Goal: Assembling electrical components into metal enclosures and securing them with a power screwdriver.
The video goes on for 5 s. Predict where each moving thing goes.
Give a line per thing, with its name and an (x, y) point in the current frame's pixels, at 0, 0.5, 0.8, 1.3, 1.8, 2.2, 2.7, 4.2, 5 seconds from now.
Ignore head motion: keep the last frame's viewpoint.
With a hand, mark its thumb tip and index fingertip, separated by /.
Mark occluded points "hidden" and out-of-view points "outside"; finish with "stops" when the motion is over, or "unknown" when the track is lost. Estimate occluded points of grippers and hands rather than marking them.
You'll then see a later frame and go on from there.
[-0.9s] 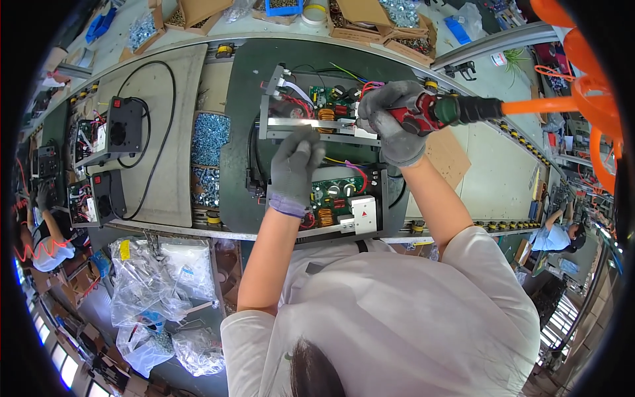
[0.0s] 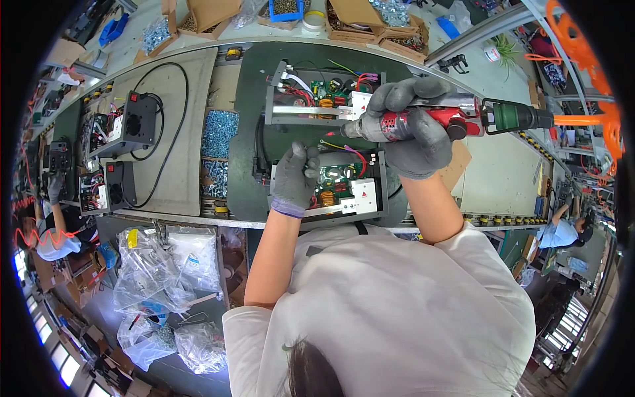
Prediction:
red and silver pneumatic screwdriver: (427, 122) (426, 134) (429, 130) (429, 95) (404, 84) (408, 86) (390, 86) (383, 226) (367, 201)
left hand: (295, 141)/(306, 144) (297, 141)/(308, 149) (298, 140)/(310, 142) (294, 161)/(293, 147) (277, 152)/(284, 146) (231, 163)/(232, 152) (217, 143)/(207, 140) (347, 237)/(349, 218) (308, 234)/(263, 197)
right hand: (408, 119)/(419, 83) (411, 134)/(421, 99) (428, 126)/(432, 93) (406, 86)/(412, 68) (371, 84)/(376, 75) (368, 88)/(376, 75) (361, 88)/(364, 71) (378, 243)/(367, 224) (364, 218)/(366, 194)

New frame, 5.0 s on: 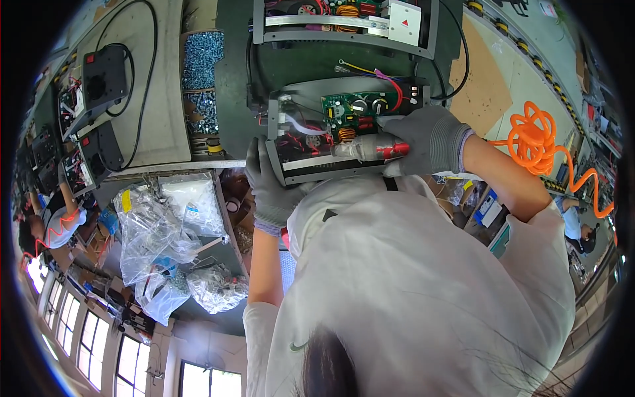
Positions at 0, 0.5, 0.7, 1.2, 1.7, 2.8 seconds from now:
red and silver pneumatic screwdriver: (399, 146) (397, 145) (392, 142) (388, 145) (431, 41) (400, 27)
left hand: (321, 181)/(261, 137) (321, 177)/(267, 138) (321, 176)/(265, 138) (320, 180)/(265, 140) (289, 88)/(215, 52) (308, 62)/(245, 11)
right hand: (394, 170)/(397, 134) (392, 165)/(393, 135) (386, 160)/(390, 134) (389, 163)/(379, 133) (424, 59)/(419, 31) (401, 40)/(382, 9)

